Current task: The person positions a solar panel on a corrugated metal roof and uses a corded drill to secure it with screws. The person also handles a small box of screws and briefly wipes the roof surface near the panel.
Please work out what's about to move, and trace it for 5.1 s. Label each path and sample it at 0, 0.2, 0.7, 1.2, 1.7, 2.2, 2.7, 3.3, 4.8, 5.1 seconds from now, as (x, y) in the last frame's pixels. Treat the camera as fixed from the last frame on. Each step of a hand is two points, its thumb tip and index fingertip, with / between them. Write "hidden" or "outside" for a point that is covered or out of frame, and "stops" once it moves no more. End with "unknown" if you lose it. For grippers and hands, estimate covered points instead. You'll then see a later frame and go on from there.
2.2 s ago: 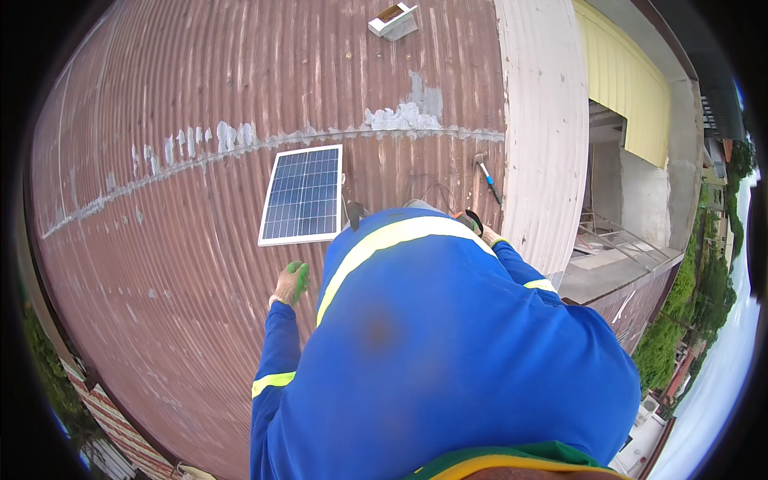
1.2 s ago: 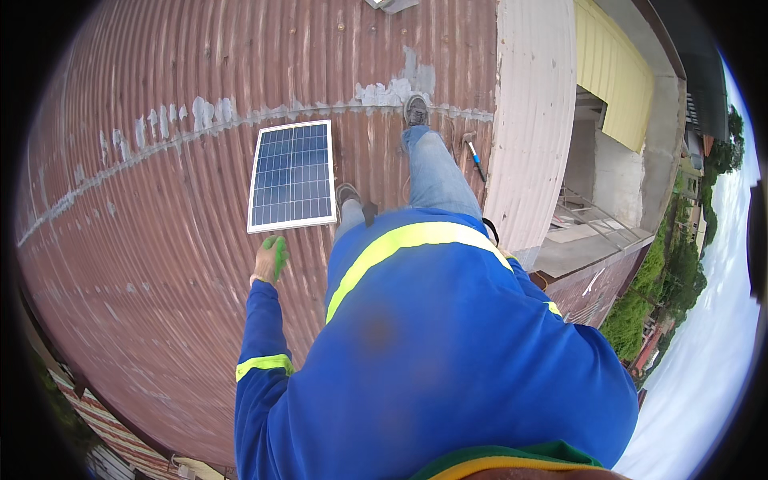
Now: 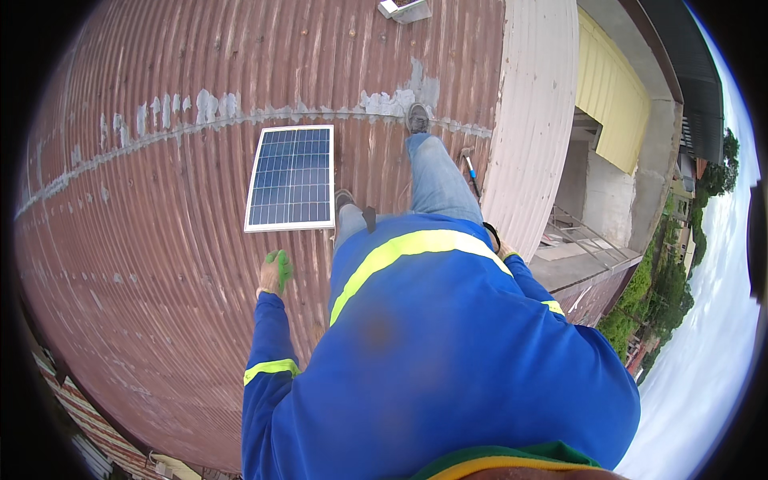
orange corded drill: hidden hidden hidden hidden hidden (477, 203) (488, 176) (485, 136) (386, 82) (406, 77)
left hand: (282, 251)/(283, 249) (269, 242)/(270, 238) (281, 240)/(282, 240) (278, 244)/(280, 242) (274, 242)/(275, 240) (292, 254)/(289, 258) (335, 250)/(335, 254) (226, 100)/(221, 108) unknown
right hand: (483, 250)/(489, 237) (485, 253)/(490, 240) (483, 265)/(489, 251) (478, 259)/(483, 246) (482, 243)/(485, 228) (481, 224)/(481, 210) (495, 192)/(493, 179) (485, 151)/(491, 143) (376, 90)/(401, 97) (393, 80)/(421, 94)

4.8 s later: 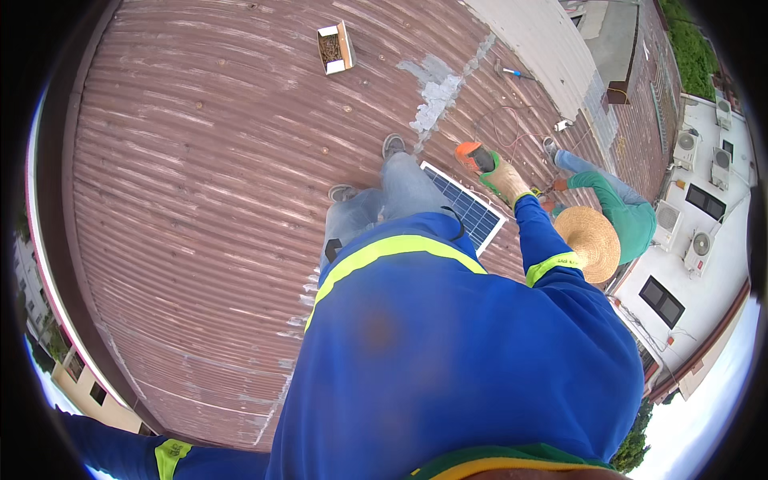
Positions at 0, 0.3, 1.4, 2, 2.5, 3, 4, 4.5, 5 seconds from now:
orange corded drill: (475, 157) (480, 142) (483, 181) (495, 163) (498, 174) (491, 192) (444, 186) (446, 175) (451, 178)
small cardboard box of screws: (335, 48) (335, 48) (335, 48) (335, 48) (335, 48) (335, 48) (327, 44) (333, 51) (342, 74)
right hand: (486, 177)/(490, 153) (485, 160)/(497, 138) (479, 201)/(494, 187) (493, 183)/(510, 169) (493, 192)/(508, 180) (484, 209)/(496, 199) (442, 199)/(447, 197) (445, 189)/(450, 187) (451, 194)/(457, 189)

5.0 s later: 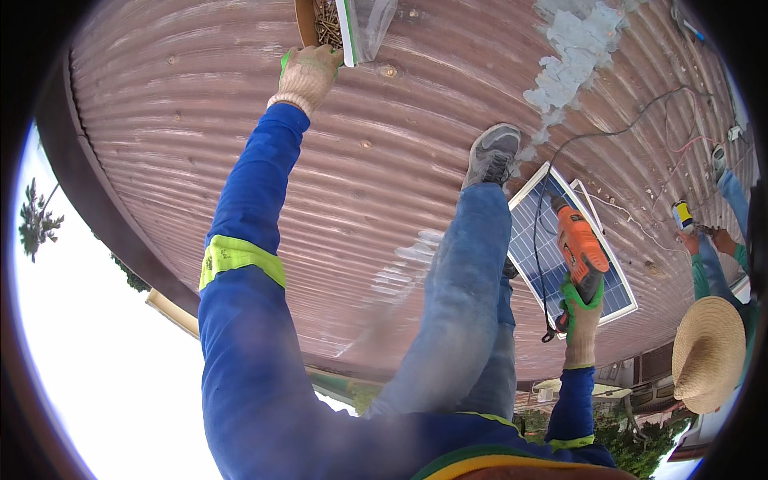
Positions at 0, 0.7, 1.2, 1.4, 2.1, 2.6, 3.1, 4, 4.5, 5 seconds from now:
orange corded drill: (580, 246) (580, 265) (577, 270) (577, 275) (580, 272) (574, 273) (576, 279) (544, 367) (535, 378) (521, 377)
small cardboard box of screws: (330, 26) (376, 83) (374, 90) stops
metal roofing screw: hidden hidden hidden hidden hidden hidden (409, 206) (509, 280) (501, 281) (496, 271)
left hand: (332, 70)/(334, 57) (369, 92)/(361, 81) (352, 66)/(347, 64) (357, 75)/(358, 70) (367, 66)/(358, 66) (352, 84)/(354, 77) (413, 203)/(413, 194) (502, 258)/(511, 245) (490, 259)/(500, 261) (490, 248)/(498, 252)
right hand: (568, 286)/(584, 269) (567, 301)/(584, 283) (563, 305)/(577, 289) (563, 309)/(577, 293) (566, 306)/(578, 292) (561, 306)/(576, 291) (560, 315)/(575, 297) (528, 405)/(547, 377) (521, 408)/(556, 383) (516, 397)/(543, 381)

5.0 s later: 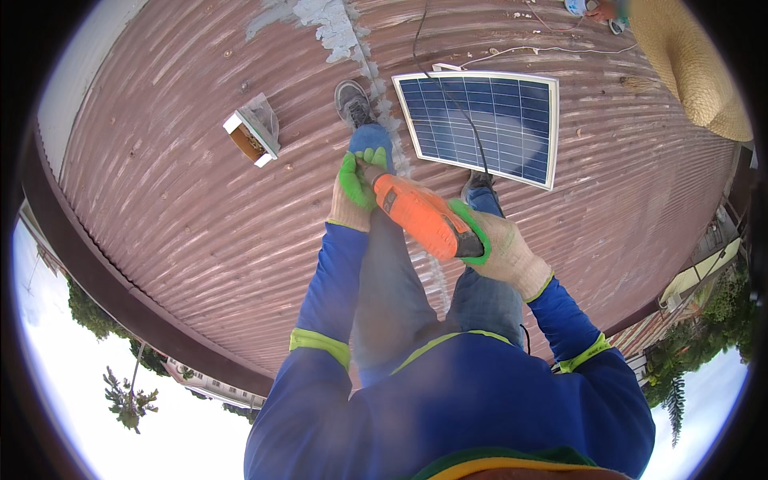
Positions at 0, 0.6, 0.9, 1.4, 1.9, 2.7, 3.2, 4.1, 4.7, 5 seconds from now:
orange corded drill: (422, 216) (380, 132) (375, 125) (378, 127) (372, 114) (372, 109) stops
metal roofing screw: (359, 162) (369, 97) (367, 90) (370, 95) (363, 77) (362, 78) (362, 70) stops
left hand: (347, 153)/(359, 152) (366, 99)/(373, 106) (362, 91)/(370, 97) (367, 97)/(375, 104) (360, 78)/(366, 86) (360, 80)/(368, 86) (363, 85)/(373, 91) (368, 91)/(373, 93) stops
right hand: (461, 249)/(452, 204) (400, 175)/(402, 137) (395, 163)/(394, 131) (391, 162)/(396, 127) (386, 149)/(390, 118) (389, 142)/(390, 108) (385, 132)/(386, 100) (369, 135)/(384, 104) stops

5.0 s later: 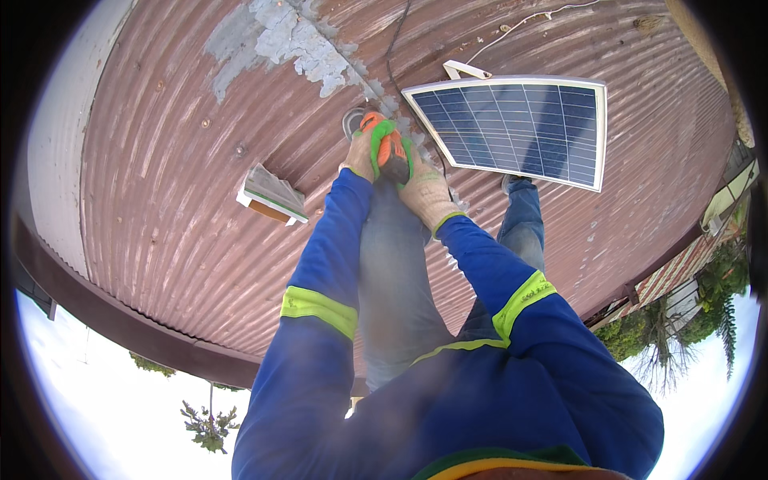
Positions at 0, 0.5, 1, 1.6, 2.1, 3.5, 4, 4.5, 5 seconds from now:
orange corded drill: (388, 146) (386, 145) (386, 145) (386, 146) (387, 144) (388, 134) stops
left hand: (385, 124)/(389, 124) (385, 125)/(388, 124) (382, 122)/(387, 122) (380, 121)/(387, 123) (379, 122)/(386, 122) (384, 110)/(385, 113) stops
right hand: (398, 183)/(409, 139) (398, 183)/(407, 142) (398, 180)/(407, 139) (399, 179)/(407, 138) (400, 179)/(407, 138) (406, 165)/(409, 125) (406, 162)/(405, 123) (408, 160)/(406, 120) (410, 154)/(407, 118)

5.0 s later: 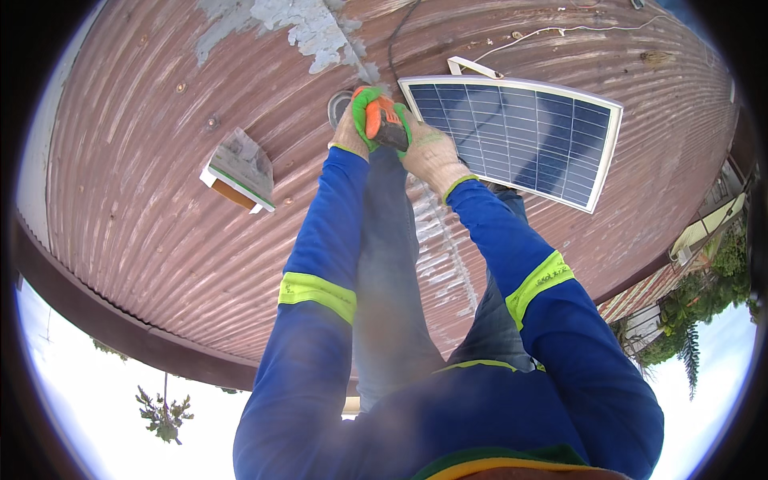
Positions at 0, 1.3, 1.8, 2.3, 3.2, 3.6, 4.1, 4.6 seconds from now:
orange corded drill: (380, 118) hidden (695, 246) (643, 240) (621, 247) (608, 243) (618, 250) (600, 250)
left hand: (377, 90)/(380, 96) (426, 358)/(420, 347) (400, 382)/(387, 366) (433, 376)/(419, 363) (400, 347)/(378, 331) (348, 379)/(329, 362) (334, 381)/(312, 365) (349, 382)/(334, 366)

